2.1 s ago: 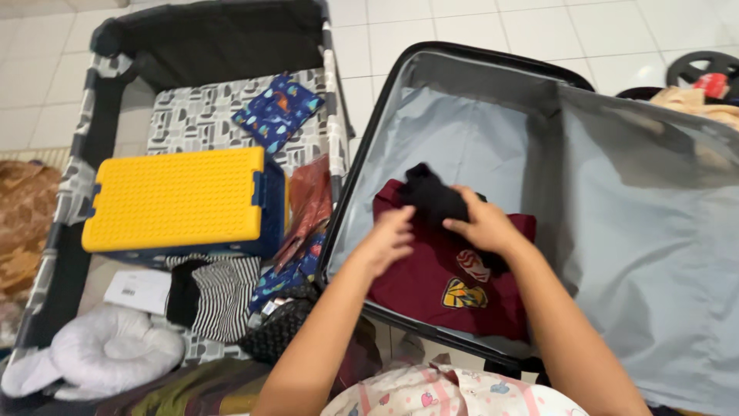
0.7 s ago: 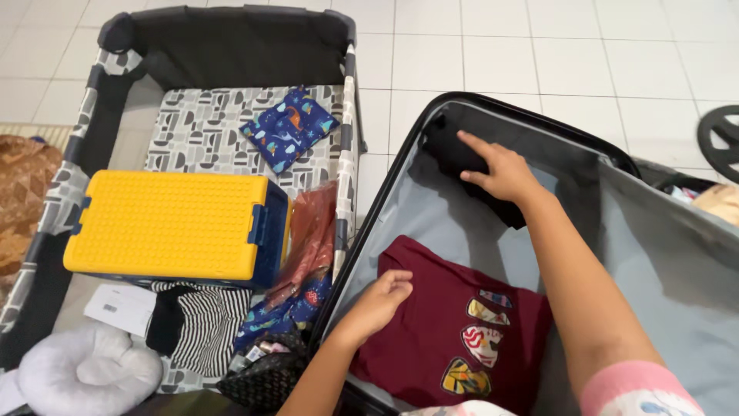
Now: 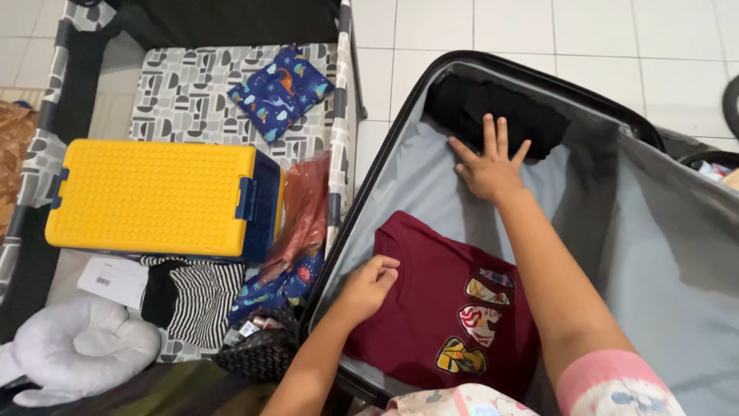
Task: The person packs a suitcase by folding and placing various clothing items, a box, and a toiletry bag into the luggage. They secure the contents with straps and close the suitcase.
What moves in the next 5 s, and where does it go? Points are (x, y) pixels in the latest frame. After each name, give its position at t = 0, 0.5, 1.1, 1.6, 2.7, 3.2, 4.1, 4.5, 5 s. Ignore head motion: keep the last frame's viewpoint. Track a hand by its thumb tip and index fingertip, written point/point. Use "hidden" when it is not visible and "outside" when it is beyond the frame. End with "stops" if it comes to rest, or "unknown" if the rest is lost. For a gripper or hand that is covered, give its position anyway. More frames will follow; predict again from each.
black garment: (497, 113) (458, 171) (458, 171) (458, 171) (458, 171) (458, 171) (458, 171) (458, 171) (471, 151)
maroon T-shirt: (445, 310) (447, 300) (429, 316) (469, 303) (436, 308) (438, 300) (439, 280) (452, 262) (464, 266)
left hand: (394, 271)/(395, 262) (438, 345)/(438, 321) (486, 361)/(423, 253) (413, 307)/(441, 280) (392, 279)/(389, 250) (390, 326)/(399, 296) (428, 293)/(413, 255) (438, 293)/(442, 242) (427, 205)/(453, 174)
right hand: (457, 168)/(452, 140) (495, 271)/(512, 243) (472, 258)/(462, 228) (555, 291)/(549, 254) (489, 328)/(502, 309) (442, 365)/(446, 322) (461, 287)/(458, 266) (448, 232)/(433, 206) (463, 174)/(454, 146)

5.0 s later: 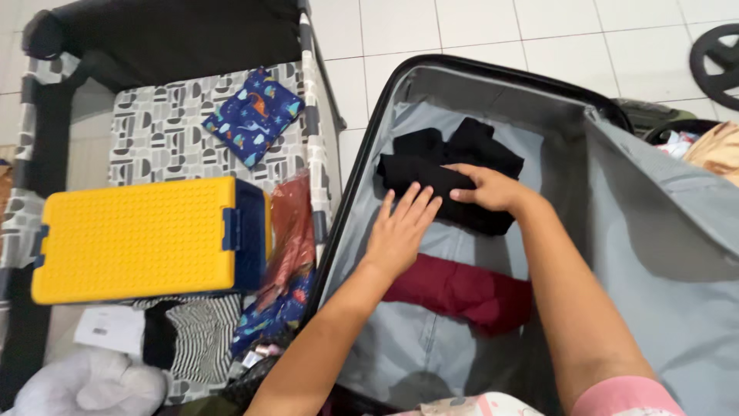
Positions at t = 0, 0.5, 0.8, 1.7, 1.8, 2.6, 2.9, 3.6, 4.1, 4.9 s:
black garment: (450, 179) (459, 137) (453, 124) (462, 126) stops
maroon T-shirt: (456, 291) (456, 291) (456, 291) (436, 201) (428, 184) (453, 185) stops
black-and-white striped garment: (194, 337) (194, 337) (194, 337) (194, 337) (194, 337) (194, 337) (194, 337) (218, 322) (228, 336) outside
left hand: (414, 230)/(436, 197) (440, 172)/(452, 136) (427, 176)/(447, 140) (427, 191)/(436, 169) (424, 193)/(433, 175) (328, 342)/(330, 328) (228, 330)/(220, 319) (263, 347)/(242, 322) (253, 355)/(252, 330) outside
right hand: (446, 196)/(434, 168) (458, 182)/(464, 144) (465, 134)/(468, 104) (465, 249)/(446, 191) (464, 228)/(455, 180) (416, 209)/(421, 167) (260, 338)/(243, 314) (298, 410)/(291, 393) (283, 390)/(278, 373) outside

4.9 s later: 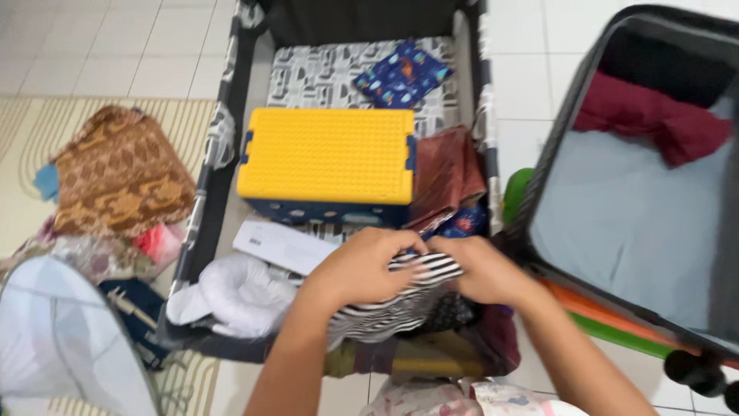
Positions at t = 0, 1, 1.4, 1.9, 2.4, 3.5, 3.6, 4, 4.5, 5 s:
black-and-white striped garment: (398, 295) (585, 212) (562, 201) (595, 167) (602, 137) (603, 177) stops
white hair straightener box: (286, 247) (286, 247) (286, 247) (286, 247) (286, 247) (292, 244) (295, 249) (293, 238) (286, 235) (295, 235)
left hand: (414, 275)/(423, 251) (558, 220)/(564, 202) (549, 192)/(536, 185) (570, 152)/(570, 135) (542, 188)/(550, 168) (333, 262)/(328, 263) (332, 266)/(328, 267) (331, 248)/(332, 253) (321, 239)/(332, 246) (310, 243)/(320, 237)
right hand: (438, 281)/(428, 258) (598, 230)/(610, 208) (582, 211)/(584, 179) (581, 194)/(578, 155) (568, 150)/(580, 117) (467, 182)/(475, 164) (443, 212)/(441, 190) (406, 261)/(396, 242) (414, 260)/(408, 240) (403, 248)/(398, 223)

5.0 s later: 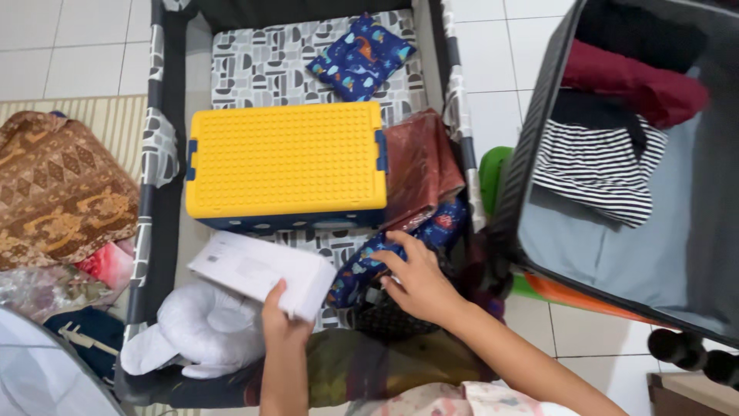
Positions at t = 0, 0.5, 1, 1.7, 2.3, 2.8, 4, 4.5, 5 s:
black-and-white striped garment: (600, 159) (600, 159) (561, 167) (576, 136) (632, 109) stops
white hair straightener box: (263, 273) (497, 175) outside (633, 231) (632, 196) (611, 175) (641, 172) stops
pink garment in plastic wrap: (420, 166) (420, 166) (420, 166) (420, 166) (420, 166) (420, 166) (420, 156) (418, 153) (426, 143)
left hand: (282, 280)/(292, 268) (466, 334)/(424, 263) (529, 184)/(534, 178) (535, 108)/(539, 97) (539, 217)/(573, 150) (524, 191)/(556, 140) (429, 186)/(431, 180) (456, 198)/(436, 177) (411, 167)/(412, 163)
right hand: (385, 281)/(375, 256) (539, 297)/(533, 192) outside (624, 256)/(624, 202) (594, 231)/(598, 203) (576, 213)/(574, 174) (504, 259)/(490, 247) (499, 251)/(488, 245) (501, 248)/(492, 244)

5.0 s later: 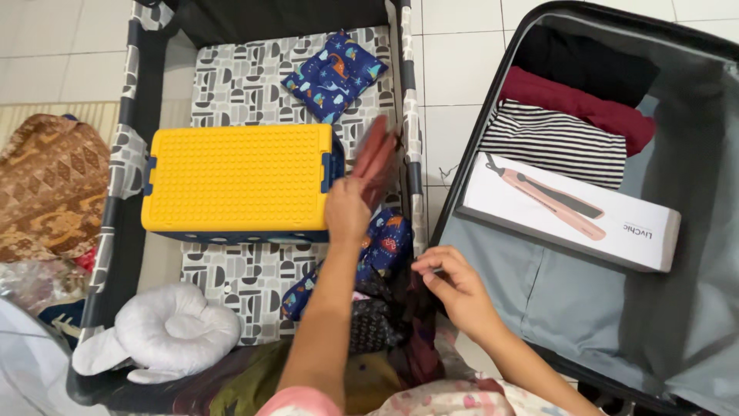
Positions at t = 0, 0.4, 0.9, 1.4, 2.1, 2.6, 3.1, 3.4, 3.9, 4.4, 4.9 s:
pink garment in plastic wrap: (374, 162) (419, 143) (622, 274) (534, 269) (537, 261) (537, 266) (551, 273) (551, 294) (550, 303) stops
black patterned toiletry bag: (375, 321) (375, 321) (375, 321) (375, 321) (375, 321) (375, 321) (375, 321) (375, 321) (347, 345) (368, 345) (349, 360)
left hand: (364, 183)/(367, 179) (339, 240)/(360, 227) (496, 287)/(514, 287) (439, 276)/(441, 279) (445, 293)/(495, 246) (470, 319)/(489, 242) (399, 239)/(398, 220) (317, 299)/(311, 278) (347, 349)/(342, 293) (352, 349)/(363, 326) (314, 359)/(328, 339)
right hand: (426, 274)/(418, 269) (448, 241)/(486, 215) (686, 326)/(678, 312) (558, 324)/(513, 273) (548, 306)/(512, 274) (534, 335)/(504, 282) (477, 293)/(475, 247) (492, 259)/(492, 232) (367, 344)/(340, 304) (399, 348)/(391, 335) (399, 361)/(394, 340)

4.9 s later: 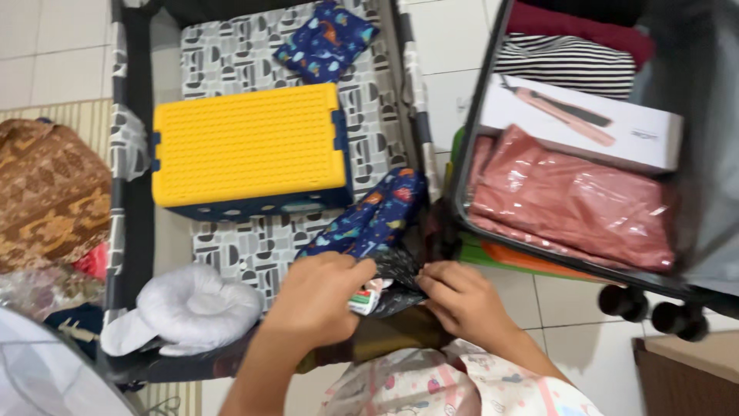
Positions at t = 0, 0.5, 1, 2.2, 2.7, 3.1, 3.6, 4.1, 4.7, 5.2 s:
black patterned toiletry bag: (390, 284) outside outside (681, 152) outside outside outside outside outside (705, 129)
clear bottle with silver cap: hidden hidden (542, 171) (576, 167) (646, 158) (628, 12) (537, 79) (557, 79) stops
bunch of toiletries (toothpaste box, pink and black bottles): (365, 297) (365, 297) (365, 297) (591, 182) (674, 184) outside (603, 94) (594, 123) (682, 75) (682, 75)
left hand: (347, 305)/(359, 284) (571, 198)/(598, 169) (579, 222)/(565, 198) (573, 199)/(570, 153) (612, 195)/(620, 145) (566, 64)/(603, 4) (526, 125)/(554, 91) (563, 183)/(556, 175) (603, 184)/(632, 164) (499, 203)/(473, 173)
right hand: (427, 303)/(421, 281) (644, 206)/(660, 176) (644, 225)/(634, 213) (568, 218)/(582, 161) (608, 226)/(632, 178) outside (569, 140)/(568, 95) (556, 172)/(521, 116) (664, 156)/(610, 167) (687, 167)/(661, 146)

